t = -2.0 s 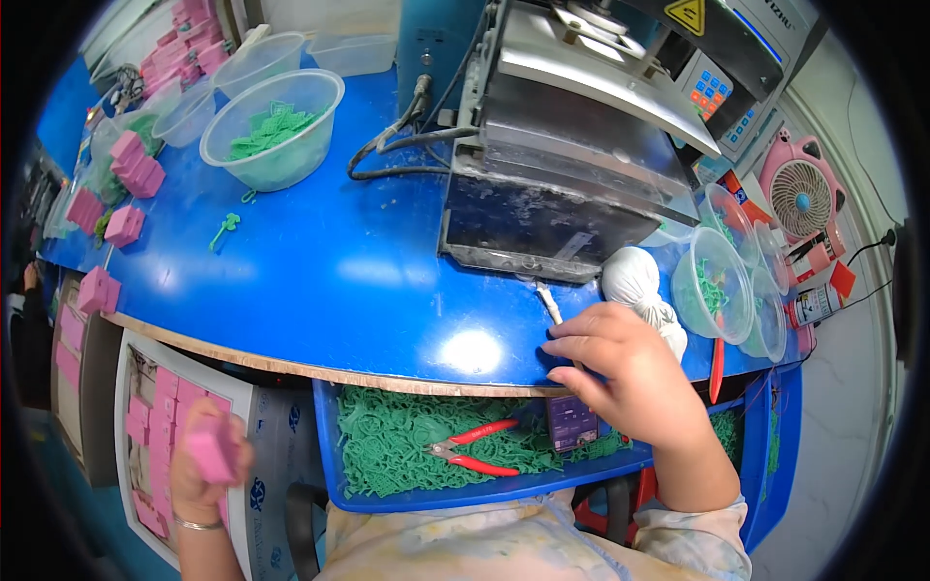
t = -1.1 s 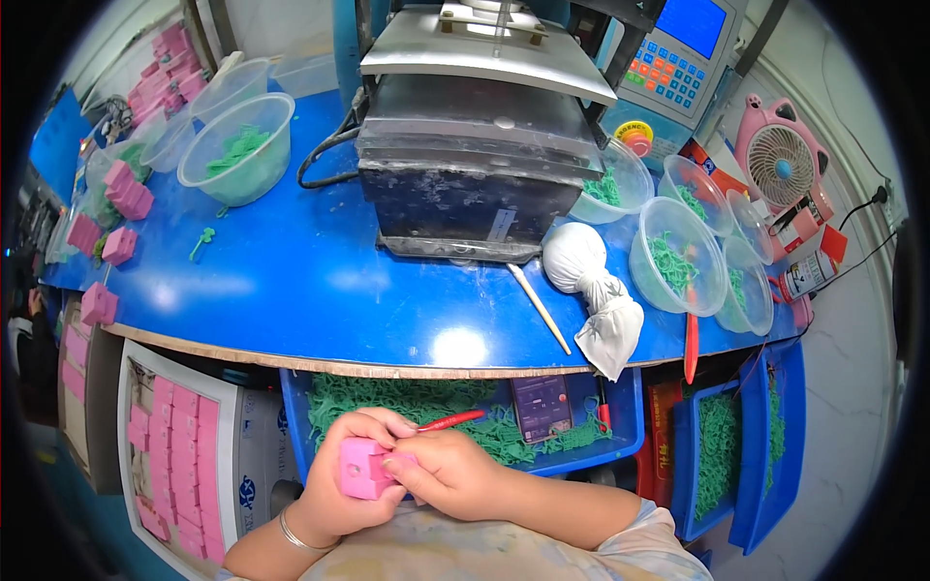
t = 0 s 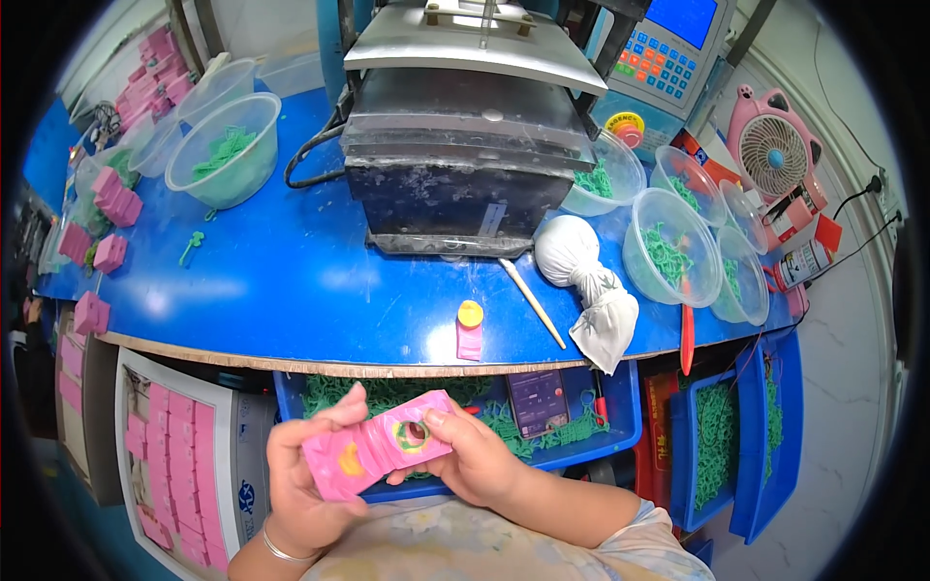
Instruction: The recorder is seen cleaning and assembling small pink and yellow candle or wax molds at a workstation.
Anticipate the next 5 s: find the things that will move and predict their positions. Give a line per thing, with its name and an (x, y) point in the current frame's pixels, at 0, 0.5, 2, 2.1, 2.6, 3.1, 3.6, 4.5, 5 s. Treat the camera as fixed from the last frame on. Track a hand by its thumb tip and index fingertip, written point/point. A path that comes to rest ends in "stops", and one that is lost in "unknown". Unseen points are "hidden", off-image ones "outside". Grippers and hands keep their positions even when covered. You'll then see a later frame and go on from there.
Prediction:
pink silicone mold: (381, 443) (354, 476) (389, 458) (391, 453) (378, 464) (389, 459) (352, 446) (304, 316) (304, 316)
green wax casting: (410, 434) (350, 463) hidden hidden (391, 460) (401, 454) (475, 461) (402, 427) (409, 441)
left hand: (386, 515)/(335, 425) (366, 474)/(392, 451) (432, 467)/(417, 412) (440, 474)/(419, 412) (364, 425)/(404, 403) (357, 427)/(397, 400) (372, 467)/(362, 403) (420, 443)/(417, 427) (421, 458)/(414, 447)
right hand: (407, 434)/(400, 426) (395, 510)/(393, 489) (404, 452)/(406, 441) (397, 467)/(400, 457) (405, 463)/(390, 450) (419, 464)/(412, 444) (465, 463)/(467, 453) (435, 446)/(430, 432) (439, 430)/(430, 426)

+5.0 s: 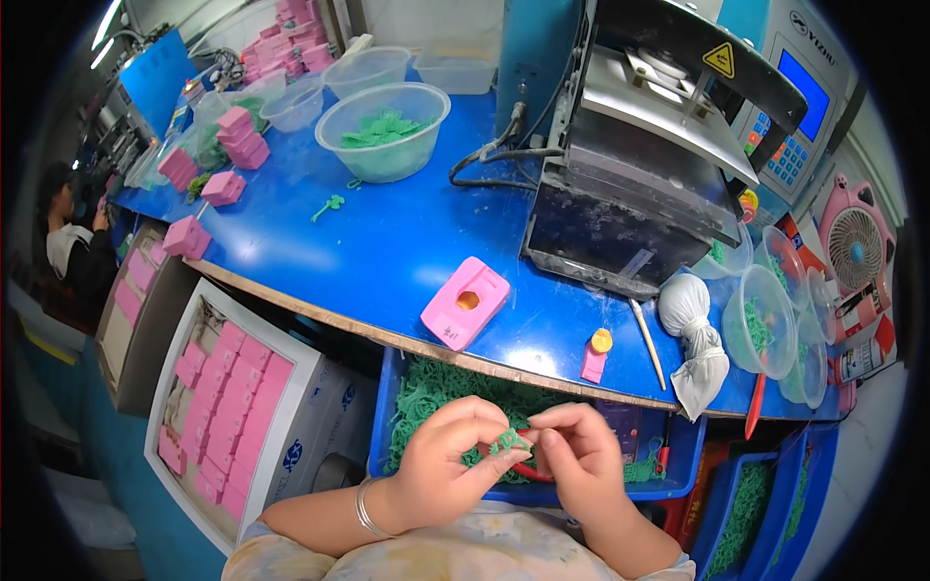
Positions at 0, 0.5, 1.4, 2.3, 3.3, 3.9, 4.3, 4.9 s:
pink silicone mold: (465, 304) (465, 304) (465, 304) (465, 304) (430, 410) (461, 449) (443, 445) (474, 446)
green wax casting: (510, 440) (521, 454) (523, 459) (830, 353) hidden hidden hidden hidden
white cloth powder pouch: (693, 336) (693, 336) (693, 336) (693, 336) (693, 336) (693, 336) (681, 306) (681, 323)
left hand: (519, 457)/(518, 446) (526, 469)/(523, 459) (520, 468)/(521, 453) (445, 418)/(429, 432) (391, 352)/(450, 365) (471, 463)/(478, 430) (428, 393)/(474, 425) (486, 441)/(496, 437)
right hand: (538, 436)/(531, 431) (535, 468)/(534, 455) (533, 468)/(530, 450) (825, 361)/(821, 356) (478, 520)/(487, 474) (587, 372)/(599, 330) (685, 348)/(699, 302) (674, 367)/(699, 320)

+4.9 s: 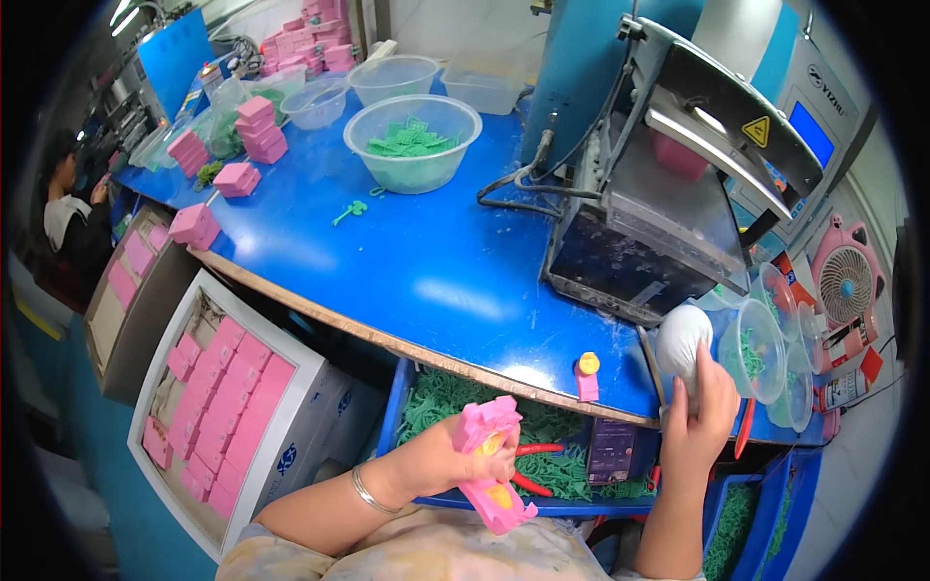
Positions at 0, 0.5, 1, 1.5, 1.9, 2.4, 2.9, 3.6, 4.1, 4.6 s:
pink silicone mold: (491, 458) (504, 458) (502, 465) (524, 505) (526, 496) (550, 478) (546, 468) (549, 459) (518, 430) (509, 440)
pink and yellow mold insert: (587, 376) (579, 378) (537, 448) hidden hidden hidden hidden hidden hidden hidden
left hand: (503, 453)/(509, 449) (487, 454)/(505, 420) (486, 459)/(511, 429) (516, 483)/(544, 455) (534, 497)/(534, 475) (546, 478)/(534, 463) (548, 473)/(535, 445) (540, 465)/(553, 436) (520, 437)/(534, 396) (510, 467)/(518, 413)
right hand: (675, 389)/(700, 347) (578, 392)/(593, 376) (557, 480)/(547, 455) (531, 497)/(559, 465) (565, 433)/(563, 458) (556, 451)/(564, 449) (528, 480)/(527, 453) (553, 452)/(551, 430) (572, 442)/(566, 409) (518, 454)/(543, 431)

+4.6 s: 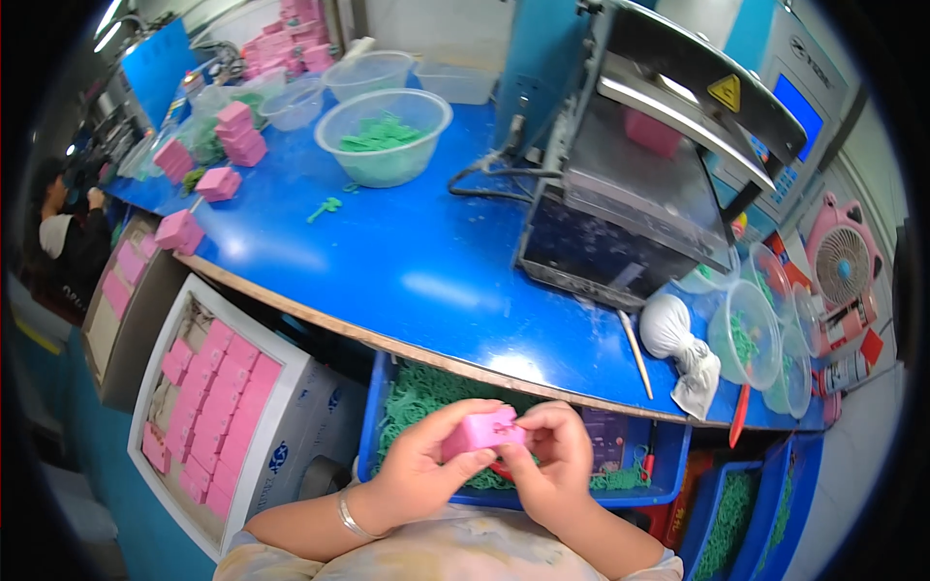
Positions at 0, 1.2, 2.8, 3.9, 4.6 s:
pink silicone mold: (484, 433) (365, 385) (459, 268) (662, 141) hidden
pink silicone mold: (652, 134) (668, 146) (521, 445) (462, 274) (177, 332)
flat metal plate: (642, 183) (632, 193) (565, 442) (657, 194) (668, 202)
left hand: (489, 460)/(495, 405) (347, 426)/(365, 316) (511, 470)/(538, 470) (476, 316)/(428, 207) (196, 337)/(156, 318)
right hand: (498, 448)/(522, 423) (721, 240)/(661, 250) (521, 512)/(496, 491) (736, 263)/(695, 261) (747, 266)/(723, 268)

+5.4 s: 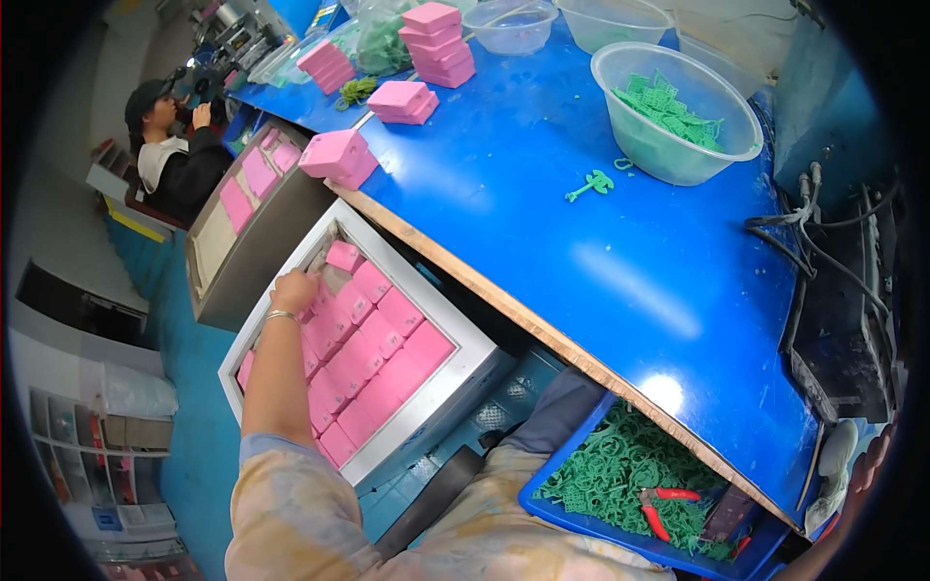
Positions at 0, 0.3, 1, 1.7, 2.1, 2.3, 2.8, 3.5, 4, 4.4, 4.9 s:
pink silicone mold: (318, 290) (313, 285) (648, 554) (684, 551) (682, 543) (680, 551) (658, 577) (627, 527) (642, 559) (640, 550) (665, 538)
pink and yellow mold insert: hidden hidden hidden (711, 567) (779, 467) stops
green wax casting: hidden hidden hidden hidden hidden hidden hidden (626, 489) (644, 545) (640, 523) (657, 547)
left hand: (319, 279)/(302, 280) (317, 292)/(296, 265) (646, 556)/(681, 530) (661, 532)/(688, 492) (654, 564)/(687, 491) (656, 561)/(707, 519) outside/(672, 504) (608, 436)/(634, 497) (643, 476)/(664, 509) (638, 470)/(671, 510) (660, 544)/(680, 492)

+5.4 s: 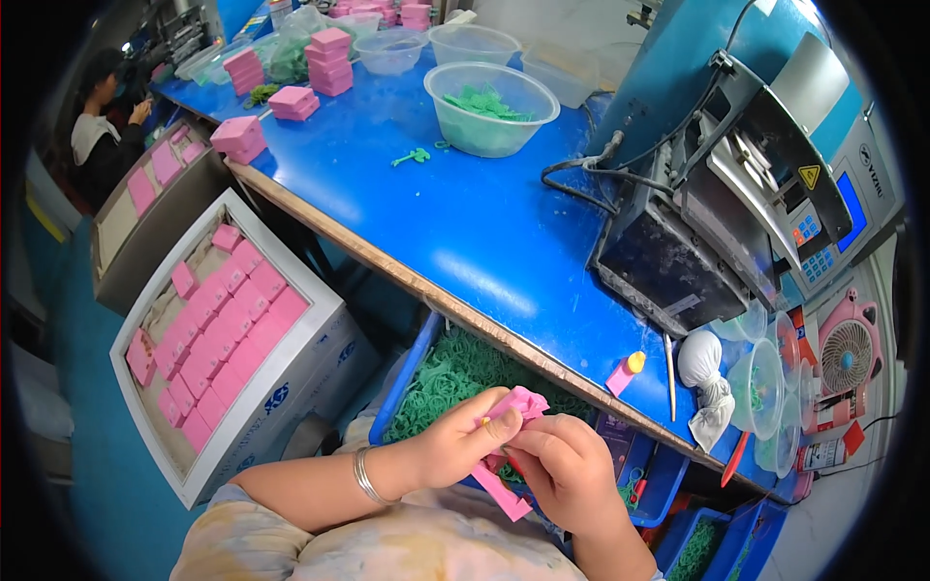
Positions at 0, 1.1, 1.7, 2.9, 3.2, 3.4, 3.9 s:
pink silicone mold: (507, 443) (536, 288) (540, 279) stops
green wax casting: hidden (630, 412) (548, 418) (560, 465) stops
left hand: (515, 412)/(532, 412) (540, 331)/(530, 286) (543, 441)/(554, 431) (548, 486)/(572, 454) (550, 489)/(561, 463) stops
right hand: (516, 452)/(514, 437) (627, 437)/(605, 451) (552, 450)/(535, 458) (558, 466)/(573, 455) stops

